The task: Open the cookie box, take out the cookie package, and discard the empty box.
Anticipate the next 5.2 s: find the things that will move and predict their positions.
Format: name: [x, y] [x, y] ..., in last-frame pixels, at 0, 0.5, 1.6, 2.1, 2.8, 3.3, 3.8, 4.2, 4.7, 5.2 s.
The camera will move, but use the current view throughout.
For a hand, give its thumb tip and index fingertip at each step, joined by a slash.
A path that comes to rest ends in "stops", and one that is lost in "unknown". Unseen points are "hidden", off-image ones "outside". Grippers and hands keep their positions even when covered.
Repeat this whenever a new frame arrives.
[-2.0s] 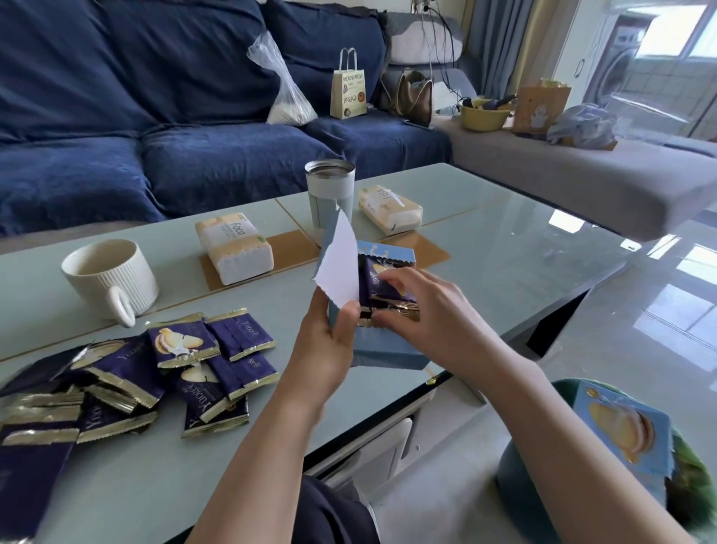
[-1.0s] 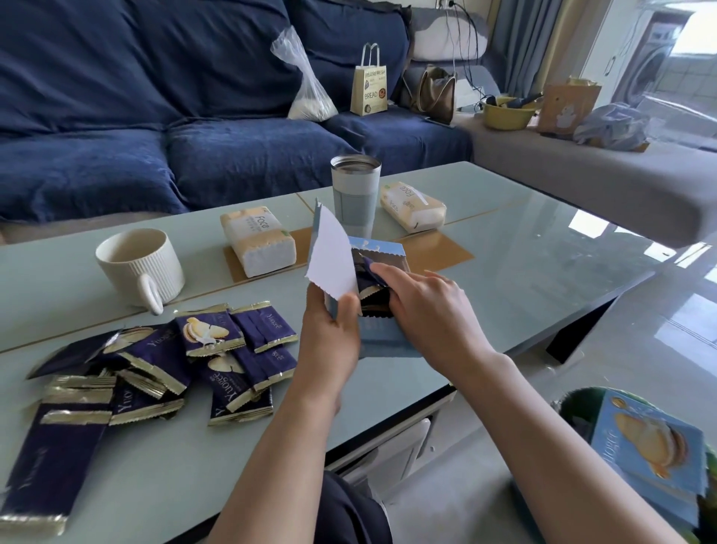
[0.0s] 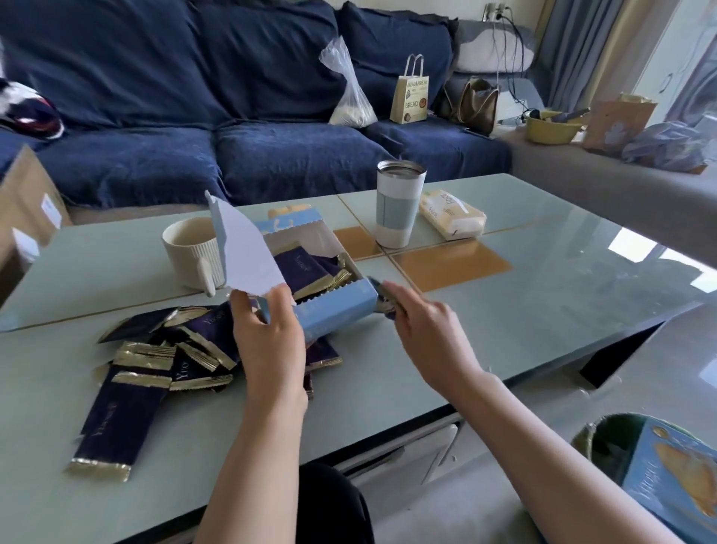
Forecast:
light blue cookie box: [303, 275] [273, 290] [290, 294] [258, 289] [283, 295] [299, 304] [299, 303] [297, 304] [288, 302] [294, 299]
purple cookie packet: [383, 298] [350, 337] [350, 337] [350, 337] hidden hidden hidden hidden hidden hidden
small stack of purple cookie packets: [303, 271] [277, 286] [309, 282] [378, 264] [359, 326] hidden hidden hidden hidden hidden
purple cookie packets with cookie picture: hidden hidden hidden [278, 301] [302, 312] [324, 305] [325, 308] [345, 279] [369, 297] [370, 309]
left hand: [279, 290]/[274, 281] [254, 301]/[240, 289] [279, 311]/[266, 274] [237, 306]/[225, 292] [268, 310]/[257, 292] [297, 319]/[281, 275] [296, 318]/[277, 269] [281, 316]/[264, 276] [263, 316]/[254, 292] [277, 313]/[268, 290]
right hand: [401, 313]/[380, 285] [377, 299]/[340, 286] [310, 301]/[310, 291] [381, 275]/[381, 260] [352, 264]/[348, 253] [298, 316]/[316, 297] [299, 328]/[329, 319] [341, 266]/[348, 270] [375, 290]/[377, 289] [378, 273]/[378, 277]

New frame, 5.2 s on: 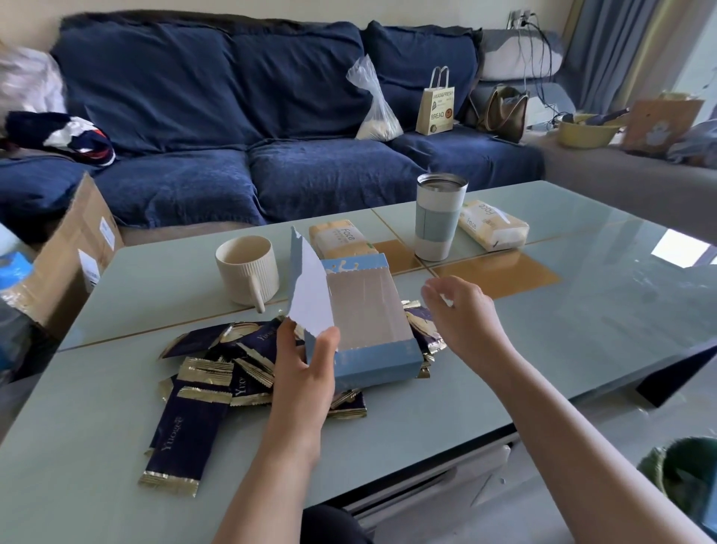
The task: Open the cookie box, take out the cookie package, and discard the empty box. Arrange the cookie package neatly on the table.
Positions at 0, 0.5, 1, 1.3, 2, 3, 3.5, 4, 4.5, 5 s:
light blue cookie box: [361, 317] [407, 314] [521, 328] [616, 352] outside outside stops
purple cookie packets with cookie picture: [421, 325] [421, 325] [421, 325] [421, 325] [421, 325] [421, 325] [421, 325] [421, 325] [413, 322] [428, 306]
left hand: [337, 330]/[325, 306] [397, 323]/[375, 286] [553, 338]/[513, 291] [671, 363]/[624, 313] outside outside/[702, 434] [603, 362]/[602, 363] [426, 352]/[435, 351] [423, 351]/[405, 315] [430, 335]/[414, 300]
right hand: [428, 288]/[427, 291] [501, 269]/[449, 306] [622, 323]/[599, 319] outside/[702, 381] outside outside [671, 372]/[655, 356] [476, 337]/[464, 316] [435, 360]/[427, 318] [451, 334]/[437, 297]

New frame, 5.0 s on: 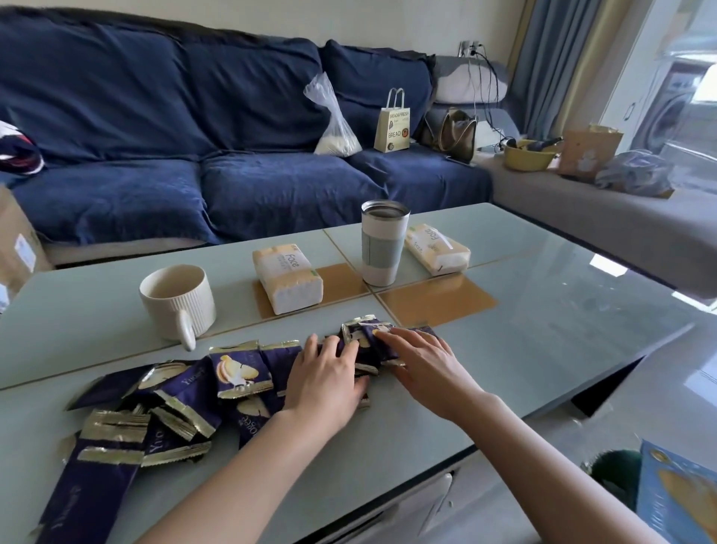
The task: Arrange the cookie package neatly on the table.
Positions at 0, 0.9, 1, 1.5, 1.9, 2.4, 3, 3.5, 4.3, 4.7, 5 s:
purple cookie packets with cookie picture: [370, 337] [379, 308] [378, 309] [391, 302] [399, 301] [396, 305] [395, 307] [401, 305] [408, 301] stops
purple cookie packet with cookie picture: hidden hidden hidden [446, 329] [446, 329] [446, 329] [446, 329] [446, 329] [426, 335] [338, 350] [324, 352]
left hand: [369, 369]/[355, 332] [386, 343]/[360, 302] [376, 352]/[357, 313] [359, 327]/[370, 313] [356, 328]/[387, 317] [357, 330]/[387, 319] [393, 329]/[383, 297] [390, 318]/[392, 300] [328, 372]/[316, 339] [321, 420]/[289, 354] [319, 417]/[297, 362]
right hand: [392, 366]/[379, 328] [402, 321]/[391, 291] [399, 318]/[391, 292] [420, 315]/[421, 311] [438, 310]/[428, 295] [411, 314]/[405, 293] [399, 314]/[386, 296] [414, 312]/[403, 288] [414, 363]/[410, 339] [358, 345]/[353, 324] [320, 376]/[326, 347]

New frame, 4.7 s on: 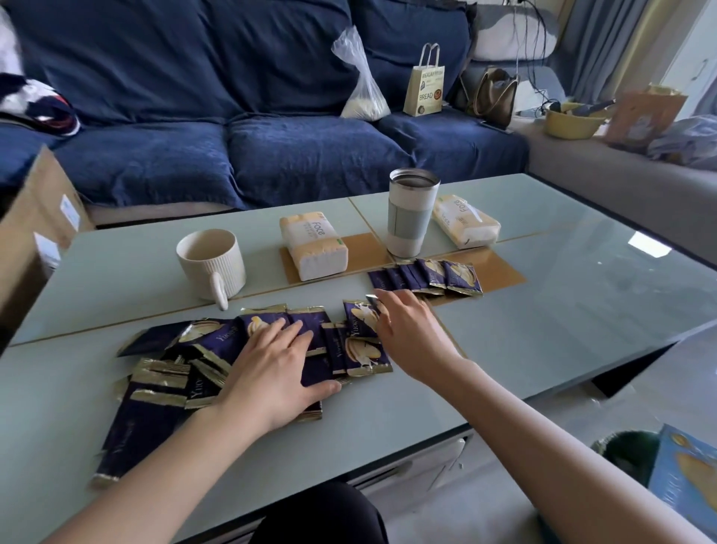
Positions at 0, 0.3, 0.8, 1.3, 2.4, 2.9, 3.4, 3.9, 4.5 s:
purple cookie packet: [309, 325] [312, 328] [316, 334] [332, 345] [420, 328] [421, 320] [435, 322] [443, 322] hidden
purple cookie packet with cookie picture: [364, 317] [350, 319] [366, 321] [397, 321] [515, 305] [504, 304] [499, 302] [489, 305] [488, 302]
left hand: [344, 382]/[314, 319] [342, 379]/[322, 327] [338, 373]/[319, 348] [335, 386]/[331, 355] [435, 339]/[428, 325] [443, 334]/[435, 317] [442, 334]/[435, 293] [448, 338]/[440, 307] [476, 341]/[461, 295]
right hand: [381, 314]/[377, 294] [343, 341]/[349, 315] [354, 374]/[344, 334] [375, 373]/[357, 345] [455, 327]/[455, 311] [457, 334]/[460, 324] [472, 329]/[468, 328] [493, 337]/[479, 310] [501, 355]/[477, 312]

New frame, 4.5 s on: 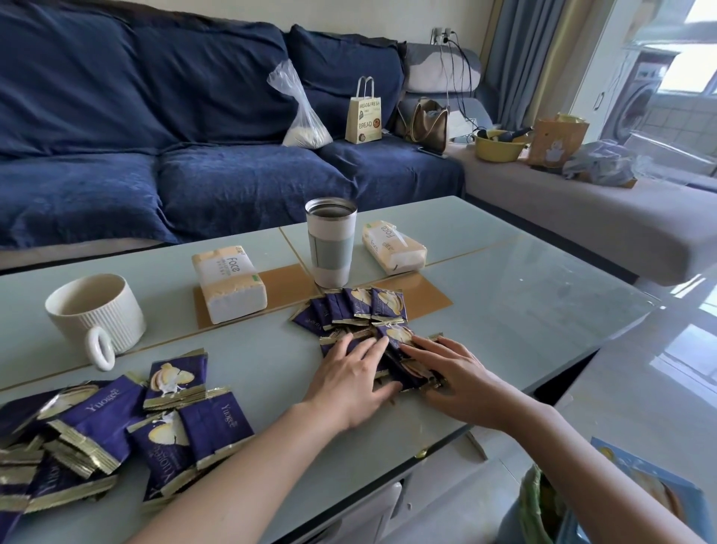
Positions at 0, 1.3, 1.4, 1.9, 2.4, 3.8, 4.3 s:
purple cookie packet with cookie picture: [176, 379] [176, 379] [176, 379] [176, 379] [176, 379] [193, 371] [195, 371]
purple cookie packet: [216, 426] [216, 426] [216, 426] [216, 426] [216, 426] [216, 426] [201, 421]
left hand: [400, 376]/[384, 327] [384, 376]/[373, 354] [382, 375]/[373, 362] [389, 374]/[372, 360] [344, 331]/[315, 309] [181, 385]/[193, 361] [188, 390]/[191, 360]
right hand: [425, 388]/[399, 344] [394, 380]/[389, 341] [395, 380]/[392, 342] [384, 372]/[385, 340] [427, 341]/[418, 322] [228, 425]/[221, 390] [159, 483]/[184, 418]

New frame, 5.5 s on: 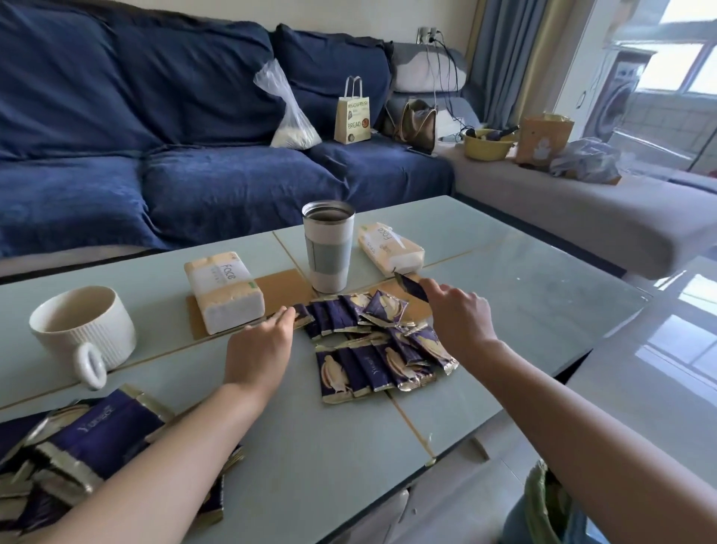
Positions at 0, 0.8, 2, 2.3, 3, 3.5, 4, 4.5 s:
purple cookie packet with cookie picture: [294, 317] [300, 333] stops
purple cookie packet: [412, 287] [431, 297] [437, 338] stops
purple cookie packet: [112, 432] [112, 432] [112, 432] [112, 432] [136, 422] [144, 434] [137, 415] [139, 412]
purple cookie packet: [3, 439] [3, 439] [3, 439] [3, 439] [3, 439] [3, 439] [8, 441] outside
left hand: [269, 346]/[278, 327] [303, 342]/[294, 322] [237, 437]/[219, 379] [25, 542]/[30, 478] outside outside/[24, 482] outside/[8, 442] outside
right hand: [442, 312]/[427, 286] [460, 316]/[430, 292] [315, 396]/[316, 359] [181, 461]/[175, 427] [99, 468]/[94, 422] [148, 455]/[133, 414] [97, 443]/[108, 382] [95, 435]/[113, 396]

